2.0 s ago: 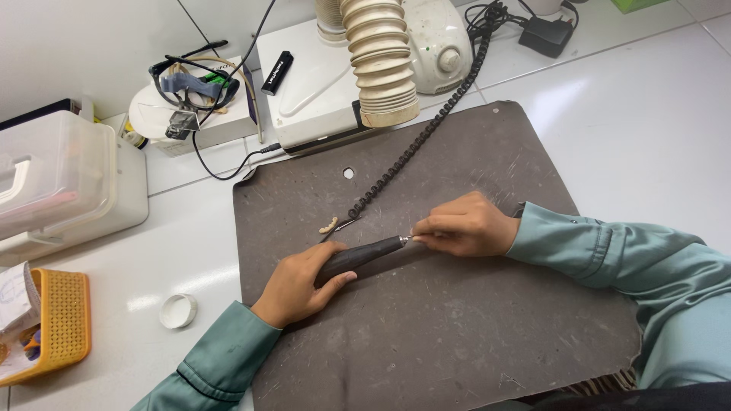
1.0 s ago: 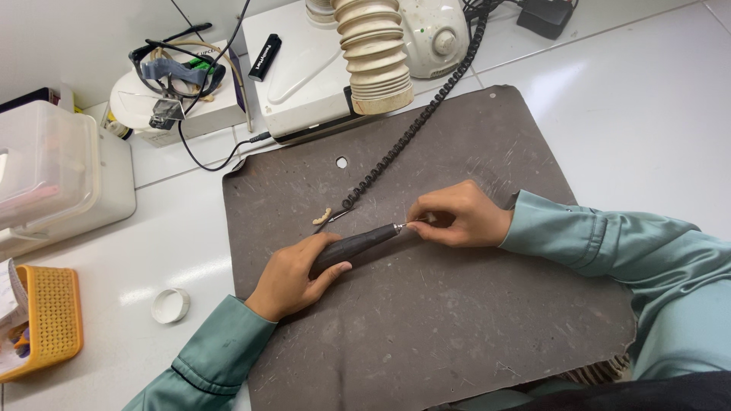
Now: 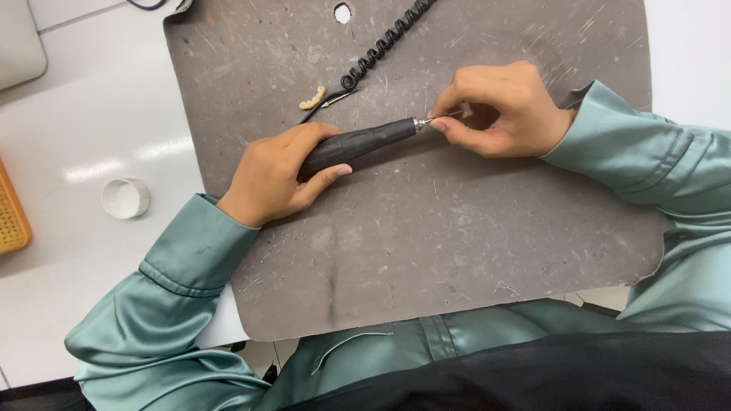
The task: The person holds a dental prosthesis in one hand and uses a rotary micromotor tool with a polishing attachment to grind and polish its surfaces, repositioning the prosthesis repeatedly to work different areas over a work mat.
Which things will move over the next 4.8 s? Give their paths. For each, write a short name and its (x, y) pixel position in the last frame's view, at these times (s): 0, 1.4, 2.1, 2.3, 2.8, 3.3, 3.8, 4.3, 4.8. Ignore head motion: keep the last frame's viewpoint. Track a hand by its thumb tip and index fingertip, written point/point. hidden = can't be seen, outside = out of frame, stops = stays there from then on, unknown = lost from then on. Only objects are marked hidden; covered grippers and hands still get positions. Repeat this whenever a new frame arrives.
black rotary micromotor handpiece: (346, 147) (363, 226) (373, 253) (369, 251) (378, 256) (380, 227) (365, 233) (359, 226) (360, 238)
white polishing wheel on metal shank: (459, 112) (474, 190) (472, 221) (472, 230) (484, 246) (480, 223) (459, 243) (444, 231) (446, 244)
left hand: (342, 159)/(328, 123) (372, 242)/(360, 208) (386, 264)/(373, 231) (384, 263)/(369, 233) (391, 271)/(377, 237) (383, 245)/(373, 214) (366, 247)/(355, 220) (360, 242)/(349, 217) (359, 255)/(350, 229)
right hand: (430, 115)/(432, 107) (451, 201)/(450, 191) (452, 238)/(448, 236) (444, 240)/(445, 232) (487, 252)/(474, 239) (490, 227)/(487, 215) (465, 247)/(461, 237) (454, 238)/(452, 231) (458, 252)/(450, 243)

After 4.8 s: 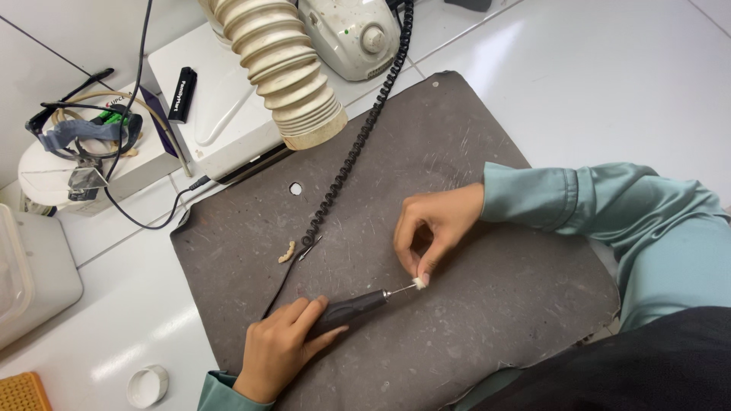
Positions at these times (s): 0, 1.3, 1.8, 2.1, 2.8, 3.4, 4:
black rotary micromotor handpiece: (336, 312) (317, 315) (315, 297) (313, 286) (322, 233) (341, 226) (345, 218)
white polishing wheel on metal shank: (416, 283) (391, 292) (375, 276) (371, 266) (355, 162) (367, 152) (377, 143)
left hand: (341, 331)/(322, 305) (321, 334)/(303, 307) (319, 314)/(302, 288) (319, 303)/(300, 279) (325, 252)/(334, 250) (350, 253)/(352, 224) (355, 243)/(344, 210)
right hand: (429, 286)/(421, 281) (403, 295)/(403, 284) (386, 278)/(386, 271) (381, 269)/(381, 261) (340, 232)/(313, 220) (347, 237)/(328, 232) (348, 229)/(327, 221)

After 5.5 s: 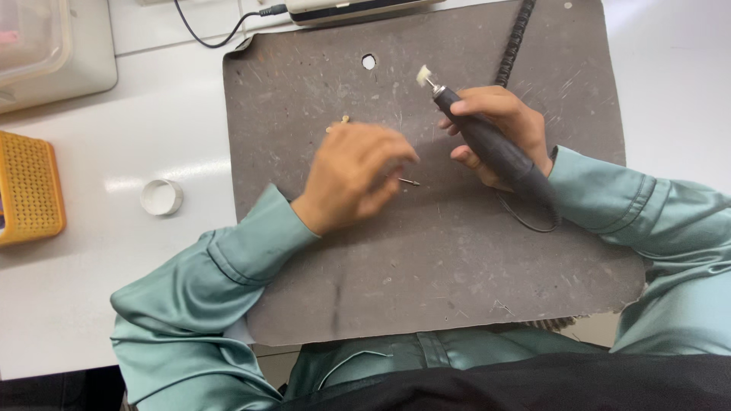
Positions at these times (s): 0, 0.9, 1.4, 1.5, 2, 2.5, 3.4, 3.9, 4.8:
black rotary micromotor handpiece: (498, 151) (501, 168) (513, 173) (519, 177) (520, 179) (519, 169) (508, 173) (510, 178) (510, 181)
white polishing wheel on metal shank: (425, 76) (424, 114) (424, 134) (425, 142) (416, 156) (415, 146) (407, 156) (410, 160) (410, 168)
curved ivory dental prosthesis: (343, 121) (364, 123) (390, 130) (397, 136) (406, 149) (403, 146) (398, 154) (400, 160) (400, 166)
left hand: (396, 173)/(411, 154) (386, 119)/(388, 91) (404, 115)/(413, 98) (408, 123)/(416, 108) (408, 137)/(409, 127) (402, 149)/(395, 127) (393, 163)/(388, 143) (396, 167)/(390, 147) (397, 170)/(392, 153)
right hand: (449, 151)/(461, 105) (437, 163)/(440, 123) (457, 187)/(443, 141) (459, 184)/(443, 148) (458, 188)/(436, 162) (463, 170)/(443, 153) (451, 179)/(437, 167) (454, 183)/(438, 171) (456, 186)/(439, 175)

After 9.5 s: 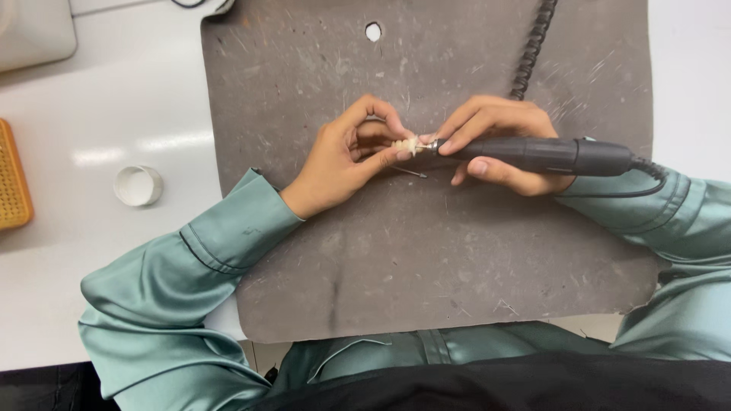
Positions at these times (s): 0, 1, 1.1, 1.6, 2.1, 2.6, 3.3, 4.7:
black rotary micromotor handpiece: (535, 155) (545, 154) (545, 155) (545, 158) (542, 161) (543, 160) (543, 160) (549, 155)
right hand: (469, 163)/(446, 149) (478, 161)/(454, 148) (477, 163)/(456, 148) (477, 165)/(455, 151) (473, 167)/(453, 154) (473, 167)/(453, 154) (477, 167)/(454, 155) (485, 161)/(460, 147)

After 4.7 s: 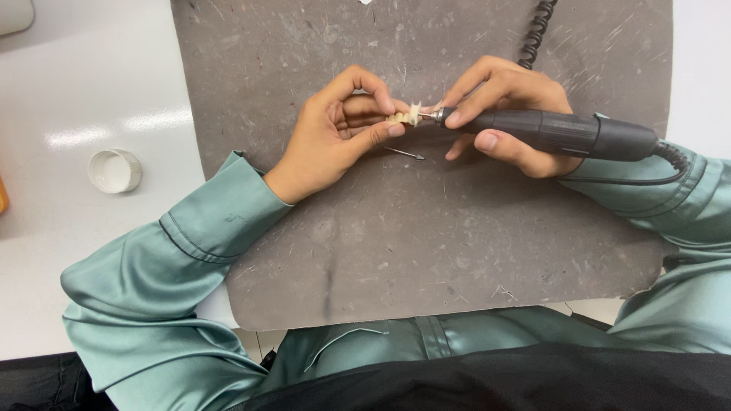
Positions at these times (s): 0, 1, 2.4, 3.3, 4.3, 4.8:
black rotary micromotor handpiece: (551, 131) (544, 146) (536, 137) (541, 133) (548, 136) (552, 131)
white polishing wheel on metal shank: (416, 114) (408, 134) (403, 134) (408, 126) (412, 132) (414, 126)
curved ivory dental prosthesis: (401, 118) (398, 131) (396, 133) (397, 127) stops
right hand: (481, 139)/(456, 124) (475, 154)/(452, 140) (467, 153)/(444, 135) (472, 147)/(449, 133) (479, 147)/(455, 137) (485, 140)/(457, 128)

